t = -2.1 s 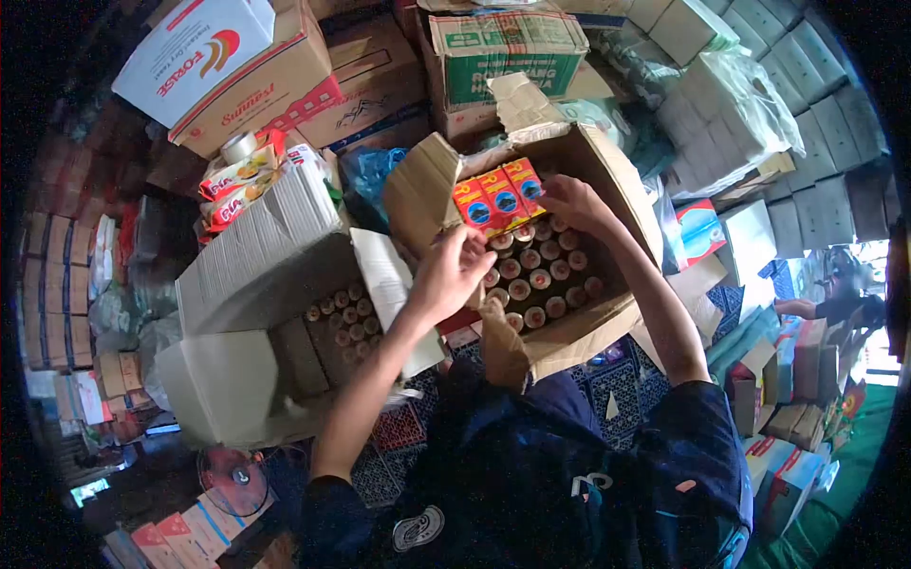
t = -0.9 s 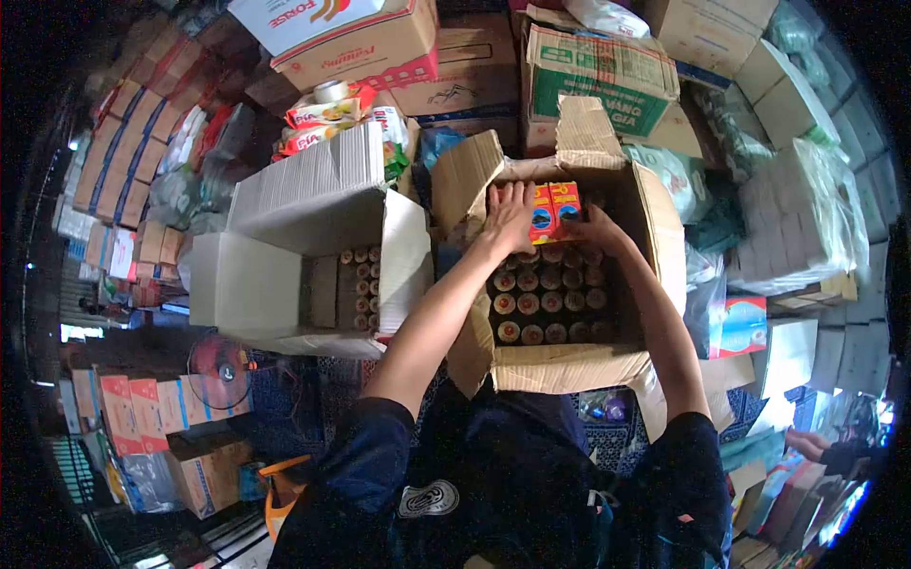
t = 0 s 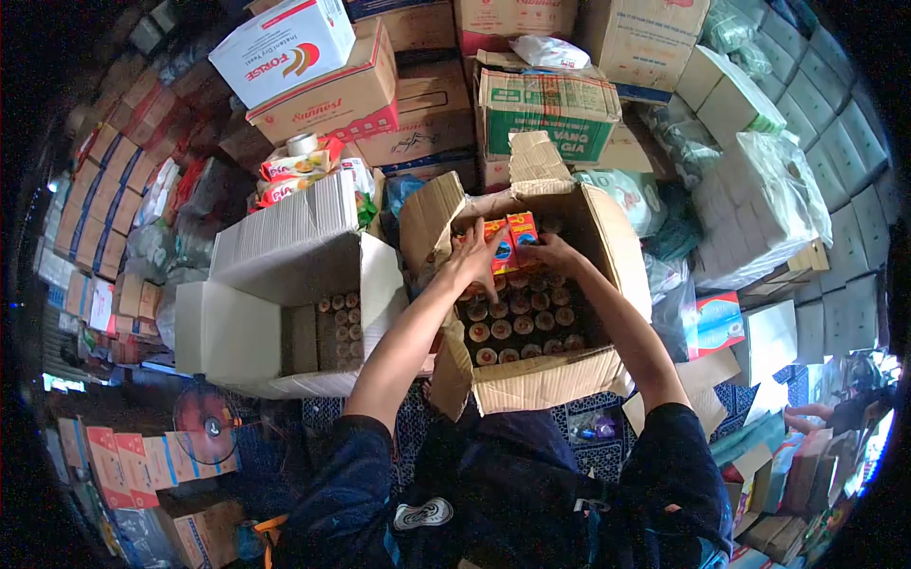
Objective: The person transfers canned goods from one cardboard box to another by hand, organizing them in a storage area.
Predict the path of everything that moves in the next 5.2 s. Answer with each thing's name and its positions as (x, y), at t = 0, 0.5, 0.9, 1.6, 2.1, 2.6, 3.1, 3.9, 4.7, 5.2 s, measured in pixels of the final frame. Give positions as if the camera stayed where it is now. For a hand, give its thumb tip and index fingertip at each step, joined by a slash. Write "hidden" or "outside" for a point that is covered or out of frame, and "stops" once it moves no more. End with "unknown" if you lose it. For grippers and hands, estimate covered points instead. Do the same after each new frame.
pack of three red-orange cartons: (503, 243) (508, 250) (502, 255) (419, 242) (285, 306) (335, 303) (361, 299) (369, 302) (372, 299) (379, 298)
left hand: (492, 297)/(507, 222) (495, 291)/(508, 224) (496, 295)/(506, 228) (382, 298)/(394, 204) (290, 342)/(276, 281) (348, 327)/(343, 284) (368, 315)/(363, 289) (347, 317)/(344, 300) (364, 314)/(353, 290) (375, 314)/(371, 292)
right hand: (518, 251)/(522, 250) (521, 261)/(527, 256) (520, 264)/(523, 257) (437, 263)/(456, 252) (293, 316)/(301, 306) (319, 309)/(330, 311) (357, 301)/(367, 301) (378, 341)/(385, 336) (381, 345)/(386, 332) (406, 318)/(396, 314)

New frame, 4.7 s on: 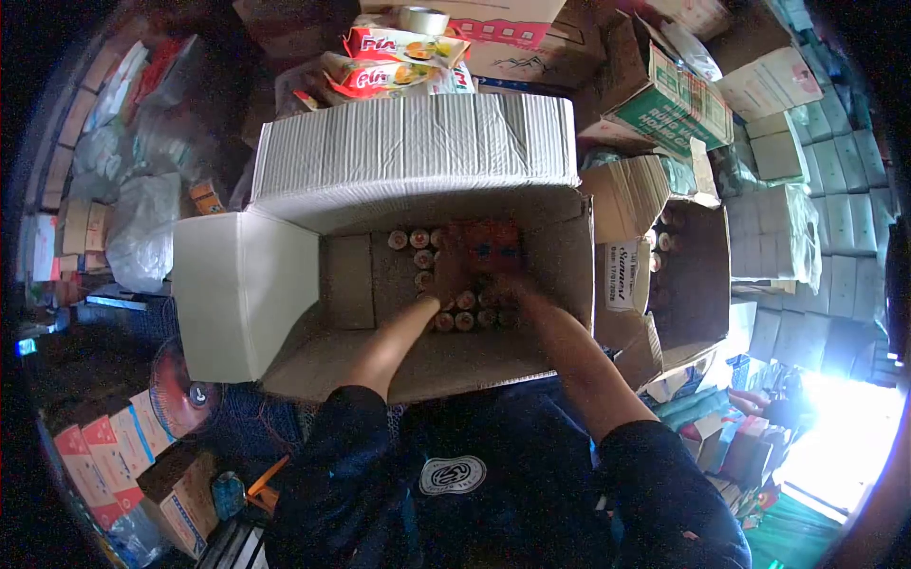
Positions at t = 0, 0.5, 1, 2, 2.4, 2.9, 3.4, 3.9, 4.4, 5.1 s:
small jar with gold and red lid: hidden hidden hidden (642, 256) (682, 262) (627, 250) (404, 251) (399, 262) stops
left hand: (471, 263)/(458, 231) (470, 260)/(471, 234) (510, 281)/(507, 263) (662, 269)/(648, 259) (683, 260)/(675, 250) (631, 259)/(620, 238) (396, 250)/(392, 241) (393, 261)/(387, 253) (400, 264)/(393, 256) (398, 251)/(392, 242)
right hand: (487, 301)/(481, 282) (511, 270)/(495, 262) (585, 312)/(578, 296) (638, 269)/(634, 260) (700, 274)/(692, 269) (661, 278)/(655, 247) (429, 280)/(411, 253) (409, 292)/(407, 268) (402, 292)/(404, 265) (456, 306)/(440, 285)

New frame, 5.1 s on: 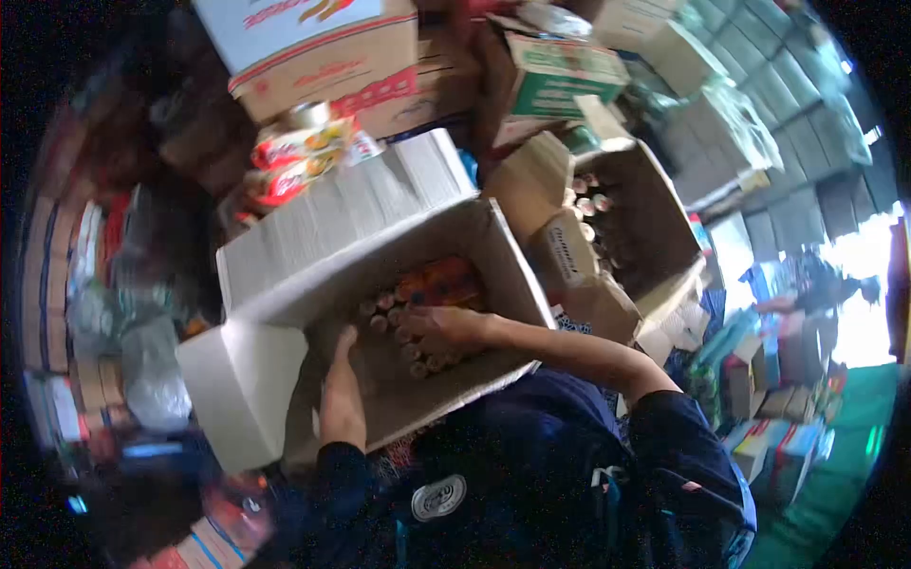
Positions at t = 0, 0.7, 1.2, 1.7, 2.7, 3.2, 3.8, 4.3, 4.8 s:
small jar with gold and red lid: hidden hidden hidden (576, 234) (594, 235) (625, 264) (389, 333) (383, 345) (388, 341)
left hand: (370, 316)/(363, 312) (497, 300)/(495, 291) (604, 224)/(594, 223) (572, 238)/(572, 236) (600, 237)/(587, 236) (630, 270)/(607, 256) (386, 337)/(384, 328) (373, 344)/(369, 342) (389, 348)/(382, 348)
right hand: (423, 342)/(402, 330) (632, 276)/(627, 257) (607, 229)/(603, 224) (597, 244)/(591, 237) (602, 240)/(601, 243) (648, 283)/(649, 275) (428, 363)/(421, 355) (410, 365)/(384, 353) (415, 369)/(390, 343)

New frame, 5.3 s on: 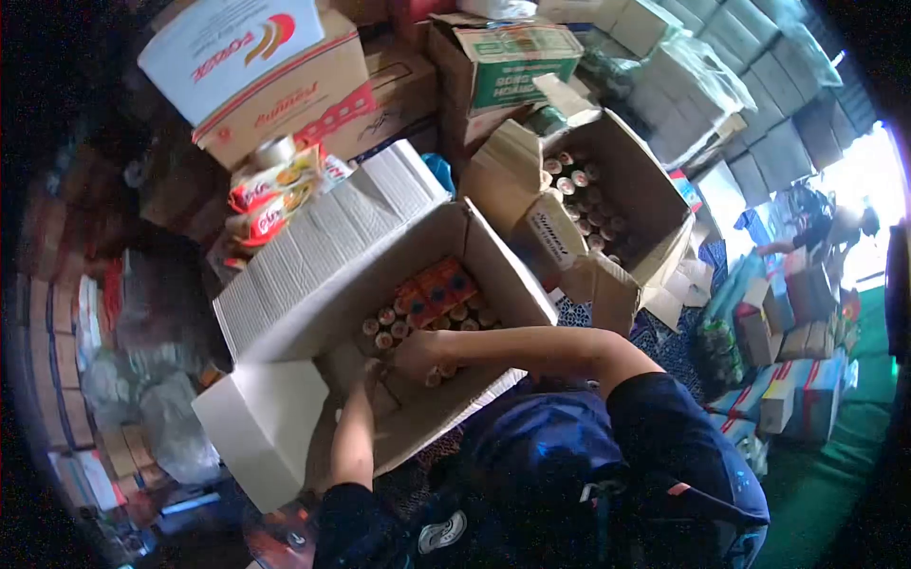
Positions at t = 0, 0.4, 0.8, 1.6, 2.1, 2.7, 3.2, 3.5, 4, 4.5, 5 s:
small jar with gold and red lid: hidden hidden hidden (552, 225) (559, 227) (607, 197) (505, 264) (403, 346) (403, 374) stops
left hand: (397, 362)/(387, 361) (465, 336)/(451, 321) (628, 213)/(606, 201) (568, 227)/(550, 223) (561, 223)/(566, 222) (604, 196)/(603, 190) (498, 266)/(493, 258) (397, 350)/(391, 345) (399, 371)/(389, 367) (405, 376)/(397, 371) (410, 378)/(401, 370)
right hand: (416, 374)/(408, 362) (555, 291)/(525, 262) (584, 227)/(579, 218) (576, 238)/(569, 234) (582, 233)/(576, 231) (636, 200)/(623, 190) (560, 271)/(529, 243) (452, 365)/(415, 345) (438, 376)/(429, 373) (425, 377)/(412, 370) (408, 388)/(401, 374)

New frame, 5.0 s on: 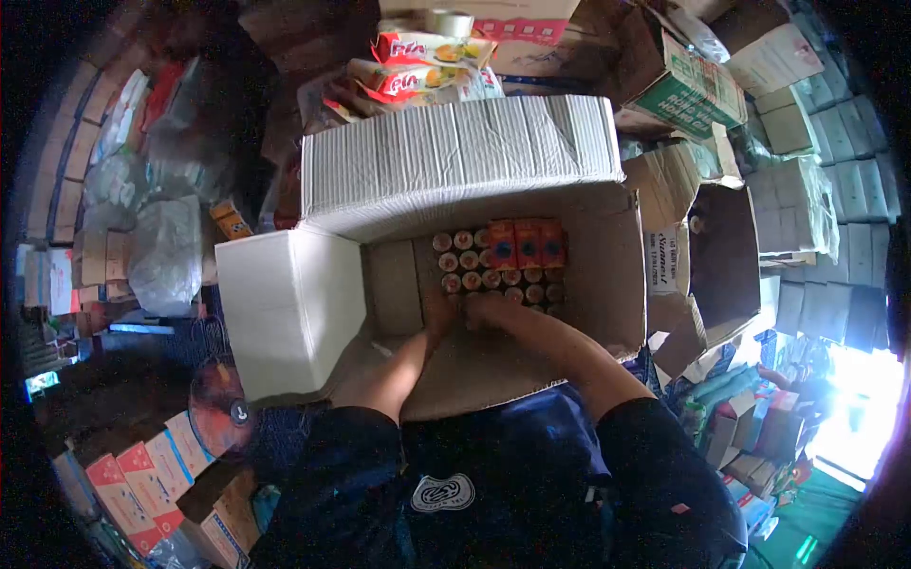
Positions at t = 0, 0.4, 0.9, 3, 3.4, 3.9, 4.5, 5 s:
left hand: (453, 311)/(445, 298) (448, 264)/(439, 255) (555, 293)/(546, 284) unknown
right hand: (465, 326)/(461, 308) (493, 333)/(481, 306) (753, 515)/(736, 528) unknown

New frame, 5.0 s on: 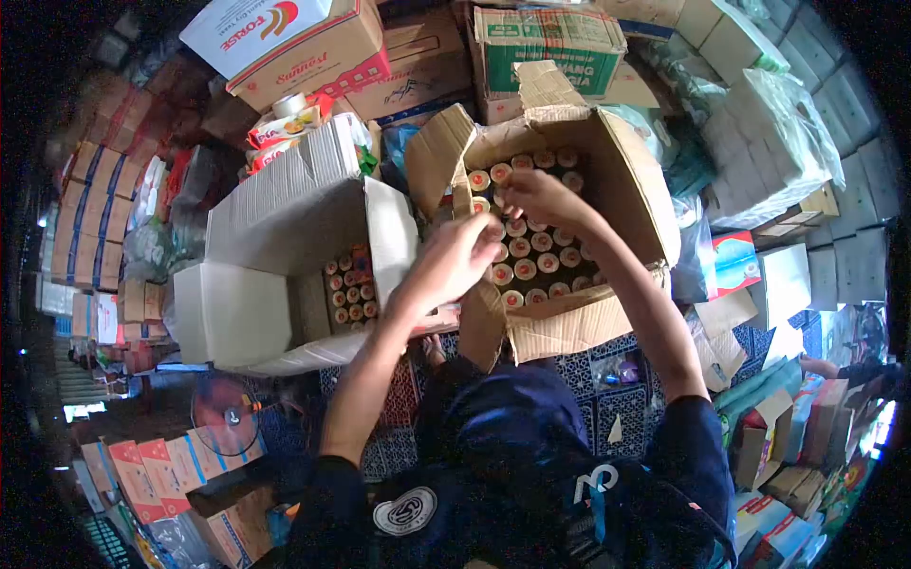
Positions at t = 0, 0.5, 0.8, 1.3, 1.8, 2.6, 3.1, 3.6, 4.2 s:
small jar with gold and red lid: (480, 206) (506, 203) (506, 207) (506, 198) (291, 248) (327, 328) (357, 340) (342, 335) (315, 322)
left hand: (495, 250)/(493, 237) (500, 202)/(497, 182) (500, 202)/(501, 186) (498, 197)/(491, 186) (300, 264)/(303, 244) (331, 324)/(339, 327) (349, 330)/(354, 335) (345, 330)/(348, 333) (320, 303)/(319, 301)
right hand: (503, 205)/(503, 201) (501, 227)/(499, 224) (513, 241)/(508, 229) (501, 206)/(502, 205) (291, 249)/(309, 237) (331, 337)/(337, 329) (366, 350)/(365, 346) (337, 350)/(342, 347) (314, 289)/(316, 261)

